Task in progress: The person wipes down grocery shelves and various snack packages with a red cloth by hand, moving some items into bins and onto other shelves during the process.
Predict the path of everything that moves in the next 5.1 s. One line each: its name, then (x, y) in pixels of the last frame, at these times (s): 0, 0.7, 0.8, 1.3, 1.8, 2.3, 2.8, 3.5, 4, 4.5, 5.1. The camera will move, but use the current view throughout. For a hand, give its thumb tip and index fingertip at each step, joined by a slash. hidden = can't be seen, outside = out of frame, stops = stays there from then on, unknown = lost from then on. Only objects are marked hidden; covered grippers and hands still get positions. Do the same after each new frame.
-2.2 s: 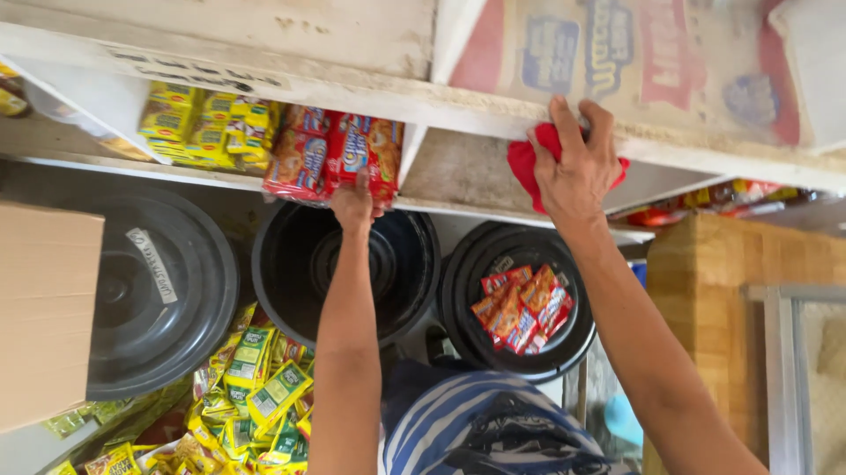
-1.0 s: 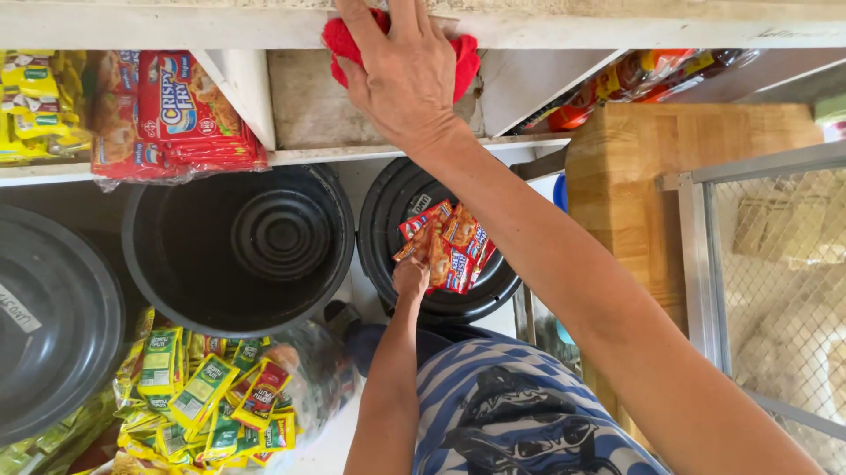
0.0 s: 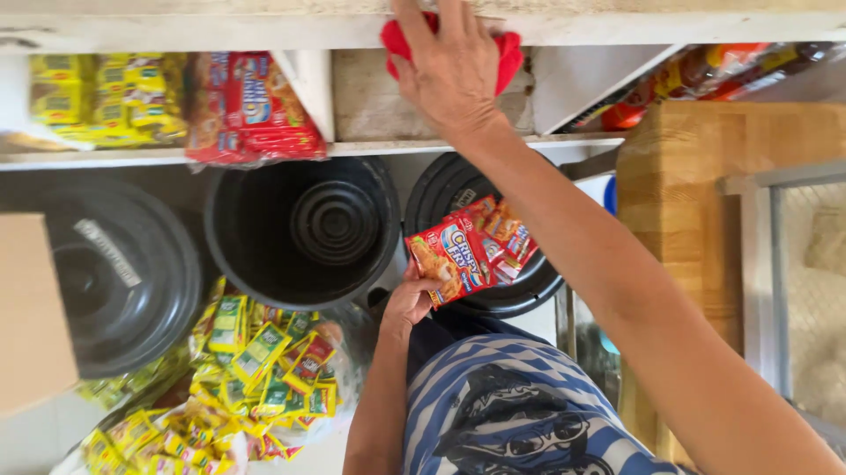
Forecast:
red cloth: (452, 55) (250, 292) (248, 328) (201, 371) (169, 449) outside outside (260, 351) (170, 455) outside outside
red Crispy Fry packet: (451, 261) (178, 430) (134, 454) outside outside outside outside outside outside outside outside
left hand: (439, 287)/(431, 251) (220, 318)/(260, 274) (191, 342)/(234, 292) (126, 420)/(167, 329) outside/(127, 385) outside/(118, 426) outside/(88, 452) outside/(42, 453) (79, 471)/(112, 386) outside/(117, 384) (121, 443)/(133, 360)
right hand: (400, 56)/outside (254, 354)/(218, 317) (264, 394)/(223, 367) (217, 420)/(166, 417) outside outside outside (194, 367)/(177, 326) (228, 473)/outside outside outside

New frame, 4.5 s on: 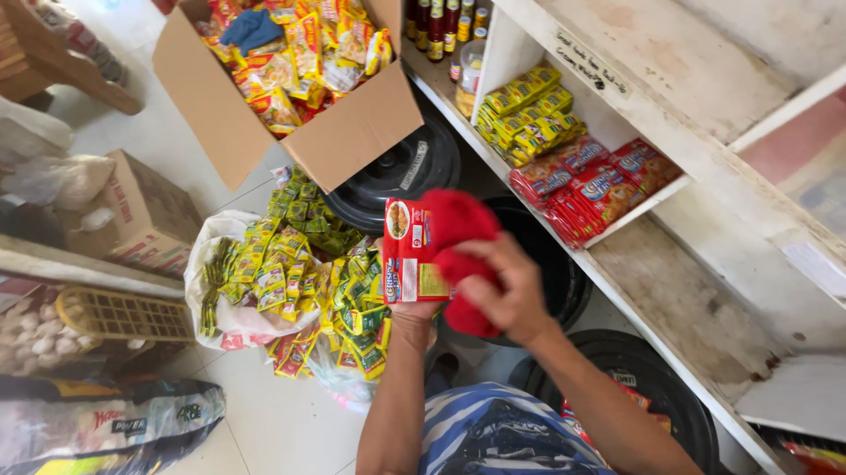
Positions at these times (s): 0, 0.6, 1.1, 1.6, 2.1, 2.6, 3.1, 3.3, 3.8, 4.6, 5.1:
red cloth: (463, 257) (436, 278) (485, 268) (443, 265) (493, 257) (462, 281) (513, 298) (514, 288) (520, 294) (507, 296) (560, 278)
red Crispy Fry packet: (415, 252) (409, 245) (432, 257) (444, 248) (438, 259) (445, 259) (486, 250) (481, 252) (463, 231) (469, 249) (502, 255)
left hand: (366, 244)/(420, 222) (380, 243)/(431, 223) (382, 251)/(427, 233) (389, 243)/(441, 220) (388, 235)/(442, 215) (418, 245)/(451, 238) (453, 248)/(459, 232) (459, 249)/(469, 243) (420, 225)/(447, 220) (441, 256)/(454, 245) (496, 289)/(490, 263)
right hand: (455, 285)/(455, 250) (422, 293)/(422, 267) (467, 286)/(479, 251) (417, 288)/(438, 232) (477, 243)/(490, 220) (445, 335)/(440, 277) (508, 278)/(528, 252) (509, 266)/(530, 243) (541, 286)/(544, 271) (493, 282)/(521, 261) (549, 257)/(590, 244)

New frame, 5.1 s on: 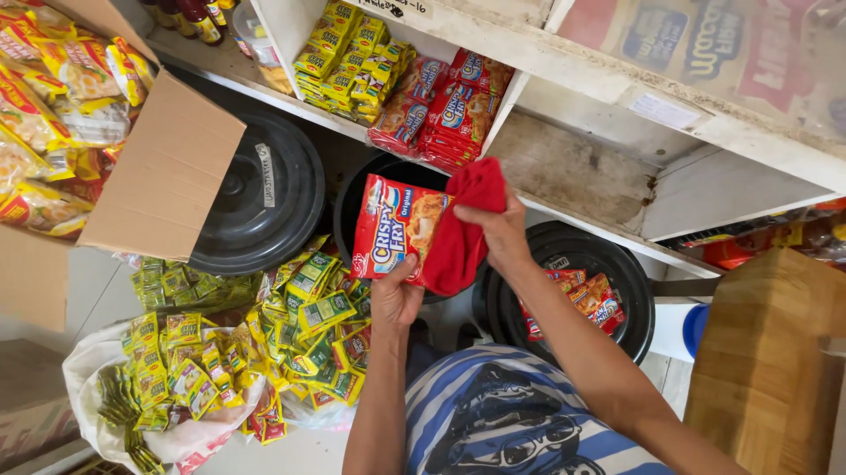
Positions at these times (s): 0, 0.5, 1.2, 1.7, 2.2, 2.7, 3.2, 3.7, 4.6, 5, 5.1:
red cloth: (465, 227) (418, 244) (489, 261) (623, 101) (597, 95) (602, 93) (616, 88) (614, 99) (617, 97) (597, 118) (593, 120)
red Crispy Fry packet: (400, 231) (398, 220) (433, 230) (397, 193) (421, 98) (466, 91) (473, 77) (475, 86) (485, 74) (480, 75) (478, 74)
left hand: (415, 262)/(395, 238) (420, 256)/(410, 237) (422, 222)/(410, 220) (387, 221)/(398, 212) (428, 139)/(408, 120) (476, 113)/(459, 96) (471, 103)/(451, 78) (478, 101)/(453, 80) (463, 77)/(478, 78) (453, 84)/(467, 86) (451, 83)/(467, 84)
right hand: (445, 214)/(474, 178) (395, 259)/(387, 205) (492, 216)/(478, 225) (583, 106)/(629, 66) (575, 92)/(604, 46) (577, 97)/(606, 44) (585, 89)/(618, 33) (583, 99)/(616, 45) (596, 102)/(623, 52) (596, 102)/(614, 80) (595, 101)/(612, 88)

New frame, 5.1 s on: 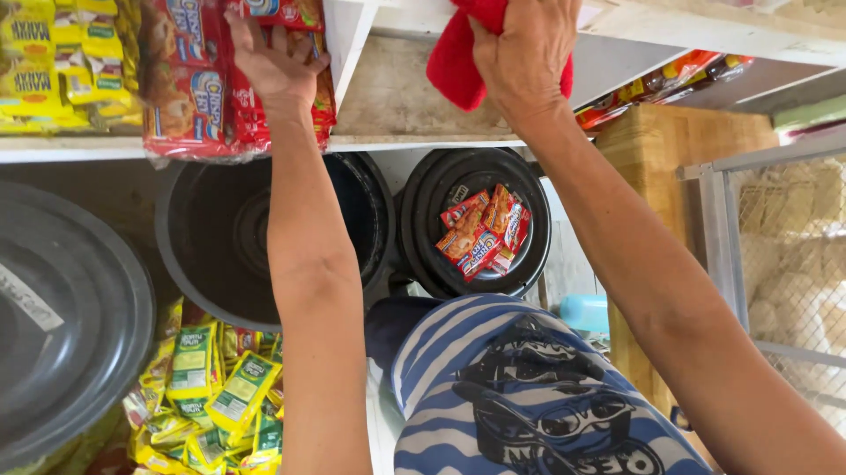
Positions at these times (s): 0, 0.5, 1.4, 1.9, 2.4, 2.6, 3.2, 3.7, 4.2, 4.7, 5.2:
red cloth: (486, 46) (479, 37) (483, 58) (541, 181) (557, 270) (544, 271) (441, 276) (361, 357) (333, 403) (358, 287) (341, 387)
red Crispy Fry packet: (278, 13) (266, 16) (235, 17) stops
red Crispy Fry packet: (468, 247) (468, 247) (468, 247) (468, 247) (470, 246) (473, 250) (449, 243) (381, 356) (318, 424) outside (286, 465)
left hand: (229, 28)/(249, 9) (223, 37)/(249, 15) (255, 125)/(273, 91) (443, 254)/(427, 246) (442, 242)/(427, 226) (451, 251)/(444, 238) (393, 279)/(388, 255) (297, 330)/(330, 279) (250, 390)/(249, 335) (196, 457)/(179, 391) (220, 394)/(246, 349)
right hand: (477, 14)/outside (473, 25)/outside (455, 33)/outside (535, 195)/(534, 154) (544, 268)/(551, 240) (529, 267)/(534, 242) (414, 296)/(404, 244) (327, 416)/(289, 348) (316, 462)/(264, 399) (329, 260)/(305, 251) (349, 434)/(310, 445)

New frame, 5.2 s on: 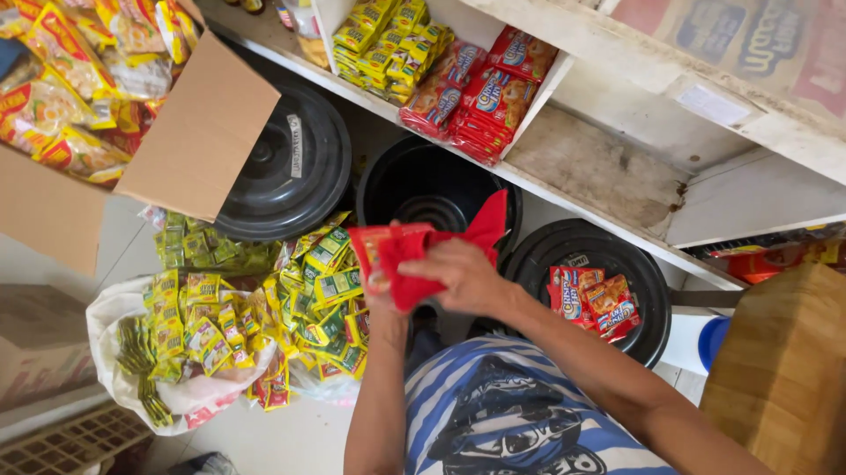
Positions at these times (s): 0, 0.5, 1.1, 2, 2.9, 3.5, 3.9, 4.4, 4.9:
red cloth: (443, 253) (434, 237) (425, 240) (431, 217) (461, 249) (407, 249) (421, 251) (437, 219) (418, 252)
red Crispy Fry packet: (390, 261) (383, 250) (363, 266) (376, 257) (397, 252) (418, 215) (419, 217) (419, 246) (416, 219)
left hand: (359, 246)/(389, 234) (362, 233)/(397, 212) (387, 209)/(412, 185) (352, 241)/(378, 198) (348, 244)/(389, 217) (367, 252)/(399, 215) (400, 261)/(416, 239) (376, 242)/(415, 219) (390, 274)/(417, 246)
right hand: (423, 291)/(405, 267) (415, 265)/(424, 214) (399, 254)/(413, 216) (407, 222)/(416, 189) (436, 244)/(438, 215) (385, 294)/(374, 238) (409, 265)/(402, 220) (414, 242)/(415, 201) (416, 295)/(400, 249)

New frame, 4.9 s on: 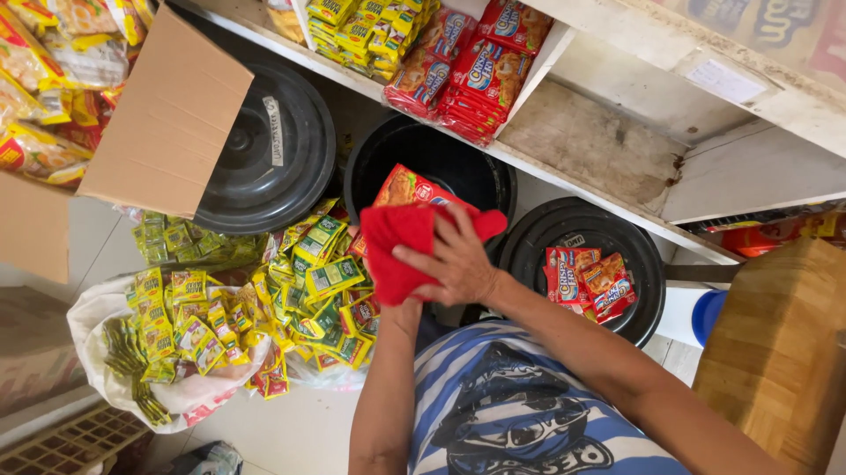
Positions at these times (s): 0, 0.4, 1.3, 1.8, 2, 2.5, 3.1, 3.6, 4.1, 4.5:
red cloth: (412, 247) (421, 245) (447, 241) (448, 228) (438, 242) (463, 215) (515, 233) (517, 244) stops
red Crispy Fry packet: (407, 211) (403, 216) (427, 278) (393, 195) (383, 201) (392, 203) (453, 119) (484, 98) (488, 91) (495, 84)
left hand: (384, 264)/(410, 233) (388, 246)/(424, 224) (390, 228)/(443, 241) (432, 261)/(402, 226) (391, 233)/(388, 213) (374, 215)/(395, 200) (447, 139)/(429, 120) (476, 113)/(460, 99) (485, 107)/(443, 83) (482, 108)/(458, 78)
right hand: (413, 293)/(392, 245) (416, 284)/(401, 243) (428, 253)/(411, 205) (434, 208)/(446, 179) (418, 221)/(432, 193) (445, 187)/(462, 162) (509, 209)/(530, 199) (507, 220)/(528, 209) (502, 221)/(521, 210) (501, 218)/(517, 206)

